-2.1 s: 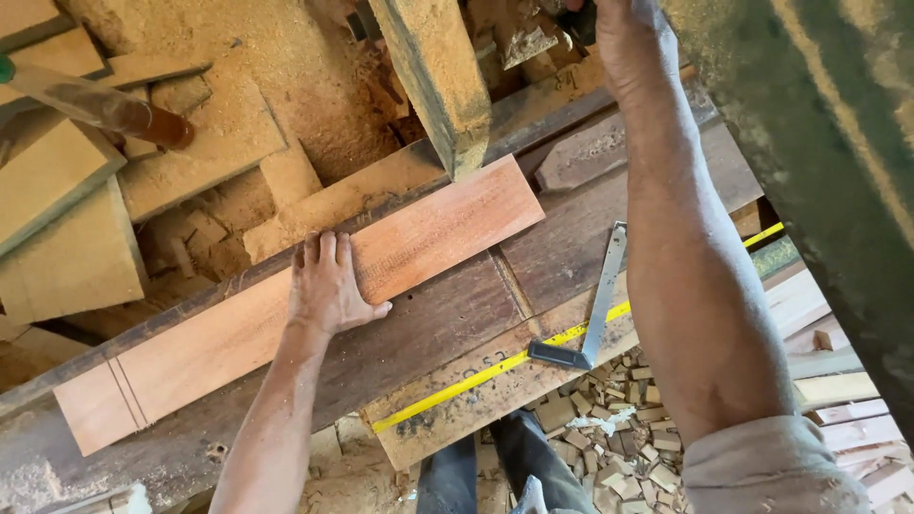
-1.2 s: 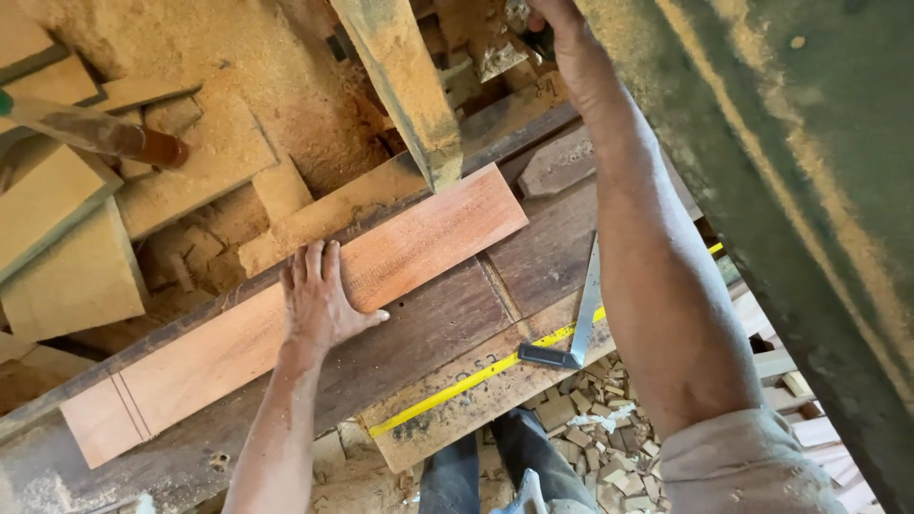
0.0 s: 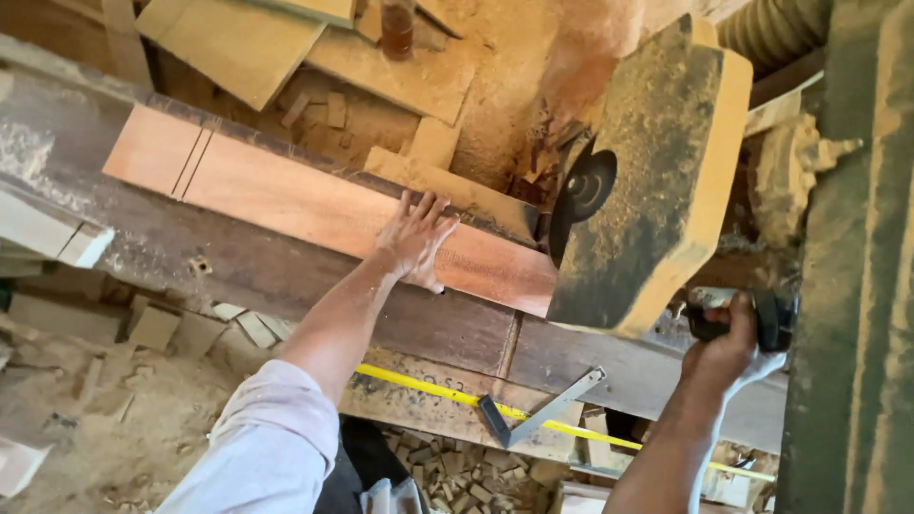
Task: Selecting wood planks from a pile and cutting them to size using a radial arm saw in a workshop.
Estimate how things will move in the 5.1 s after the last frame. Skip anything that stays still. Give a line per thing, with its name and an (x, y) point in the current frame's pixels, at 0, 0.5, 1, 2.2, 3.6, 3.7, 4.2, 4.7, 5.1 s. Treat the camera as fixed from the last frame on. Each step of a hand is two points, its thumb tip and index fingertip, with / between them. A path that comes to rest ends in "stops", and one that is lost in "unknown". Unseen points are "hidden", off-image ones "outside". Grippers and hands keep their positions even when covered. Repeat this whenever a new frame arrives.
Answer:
pinkish wooden plank with grooves: (343, 217) (331, 213) (328, 211) (331, 203) (360, 235) (364, 217) (369, 217) stops
radial arm saw head with blade guard and handle: (650, 178) (645, 205) (640, 243) (645, 201) (641, 161) (642, 163) (619, 170) stops
left hand: (441, 295)/(457, 216) (441, 297)/(457, 218) (440, 296)/(456, 216) (439, 273)/(462, 215) (425, 288)/(426, 222) (426, 272)/(429, 205) (417, 278)/(439, 201) stops
right hand: (738, 298)/(748, 305) (735, 331)/(745, 334) (734, 372)/(730, 381) (746, 325)/(733, 339) (758, 211)/(713, 214) (757, 211)/(711, 217) (737, 209)/(722, 197) (727, 212)/(704, 213) (734, 211)/(711, 203)

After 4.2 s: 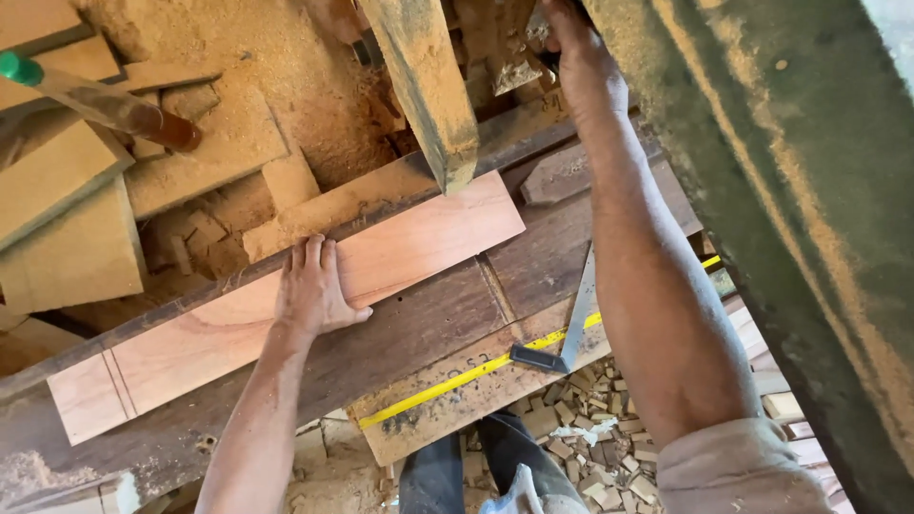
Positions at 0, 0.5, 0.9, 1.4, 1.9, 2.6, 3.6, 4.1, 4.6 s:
pinkish wooden plank with grooves: (281, 310) (285, 308) (287, 307) (285, 311) (267, 326) (252, 327) (246, 328) stops
radial arm saw head with blade guard and handle: (421, 79) (422, 78) (423, 78) (428, 70) (435, 44) (425, 101) (467, 111) (495, 134) (540, 182)
left hand: (371, 315)/(328, 240) (374, 316)/(332, 243) (375, 316)/(333, 246) (395, 304)/(345, 232) (393, 315)/(344, 239) (382, 316)/(337, 246) (386, 312)/(337, 238) stops
right hand: (549, 8)/outside (550, 17)/(544, 31) (551, 12)/(539, 17) (554, 4)/(560, 49) (601, 69)/(629, 67) (599, 121)/(604, 134) (637, 153)/(654, 144) (664, 181)/(681, 170) (722, 237)/(713, 246)

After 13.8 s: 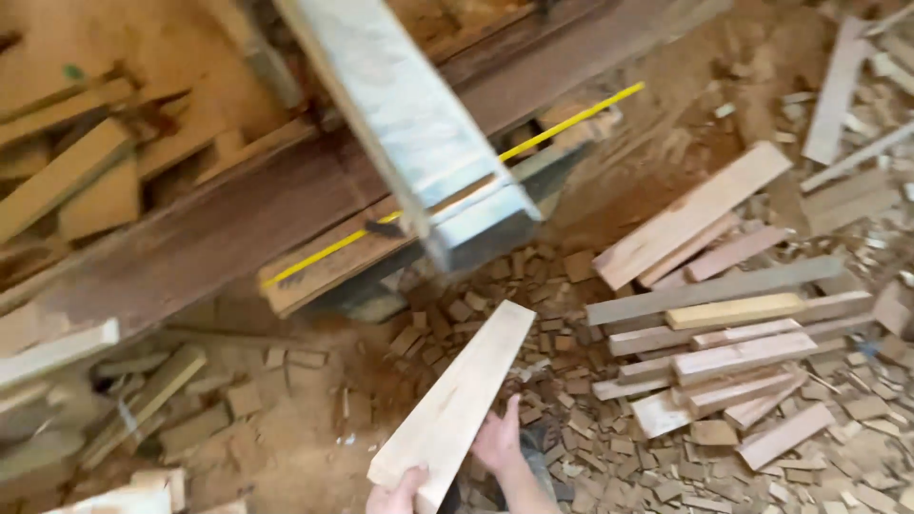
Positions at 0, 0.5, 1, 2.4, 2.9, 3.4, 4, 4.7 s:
pale wooden plank: (451, 407) (351, 491) (329, 498) (246, 363) (281, 286) (232, 252) (196, 240) (221, 205)
right hand: (521, 398)/(470, 404) (432, 389)/(431, 394) (491, 386)/(436, 382) unknown

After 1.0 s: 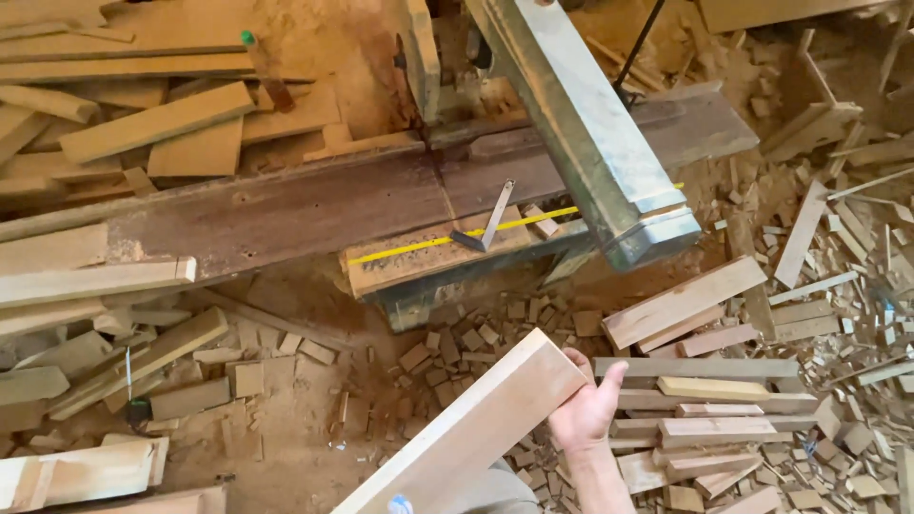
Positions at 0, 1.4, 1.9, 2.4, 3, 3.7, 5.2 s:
pale wooden plank: (450, 443) (408, 308) (371, 265) (338, 224) (295, 207) (326, 183) (331, 181)
left hand: (219, 491)/(243, 449) (270, 266)/(321, 229) (280, 243)/(287, 257) (272, 243)/(251, 242) (323, 232)/(311, 192) (347, 202)/(329, 165) (361, 203)/(348, 161)

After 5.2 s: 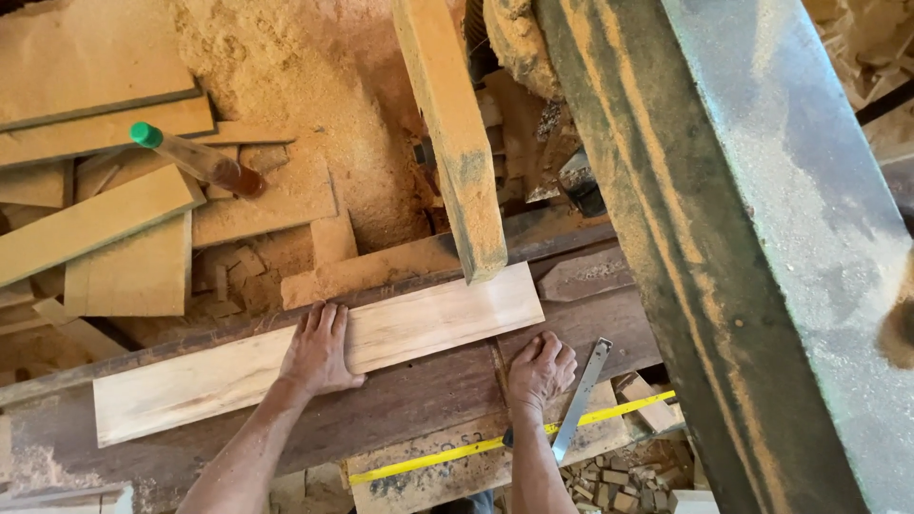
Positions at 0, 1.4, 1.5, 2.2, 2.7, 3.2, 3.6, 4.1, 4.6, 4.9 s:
pale wooden plank: (317, 354) (287, 361) (276, 371) (281, 360) (275, 358) (273, 360) (271, 363) stops
radial arm saw head with blade guard and handle: (450, 131) (483, 112) (470, 125) (477, 183) (472, 210) (481, 224) (489, 245) (505, 281) (545, 315) (521, 287)
left hand: (363, 386)/(345, 310) (386, 366)/(378, 317) (378, 349)/(390, 306) (419, 366)/(387, 288) stops
right hand: (536, 342)/(545, 338) (621, 181)/(616, 165) (616, 157)/(614, 163) (629, 228)/(635, 227) (629, 259)/(638, 259) (642, 278)/(646, 278) (659, 298)/(659, 307) (682, 339)/(676, 345) (733, 378)/(726, 394) (705, 348)/(695, 360)

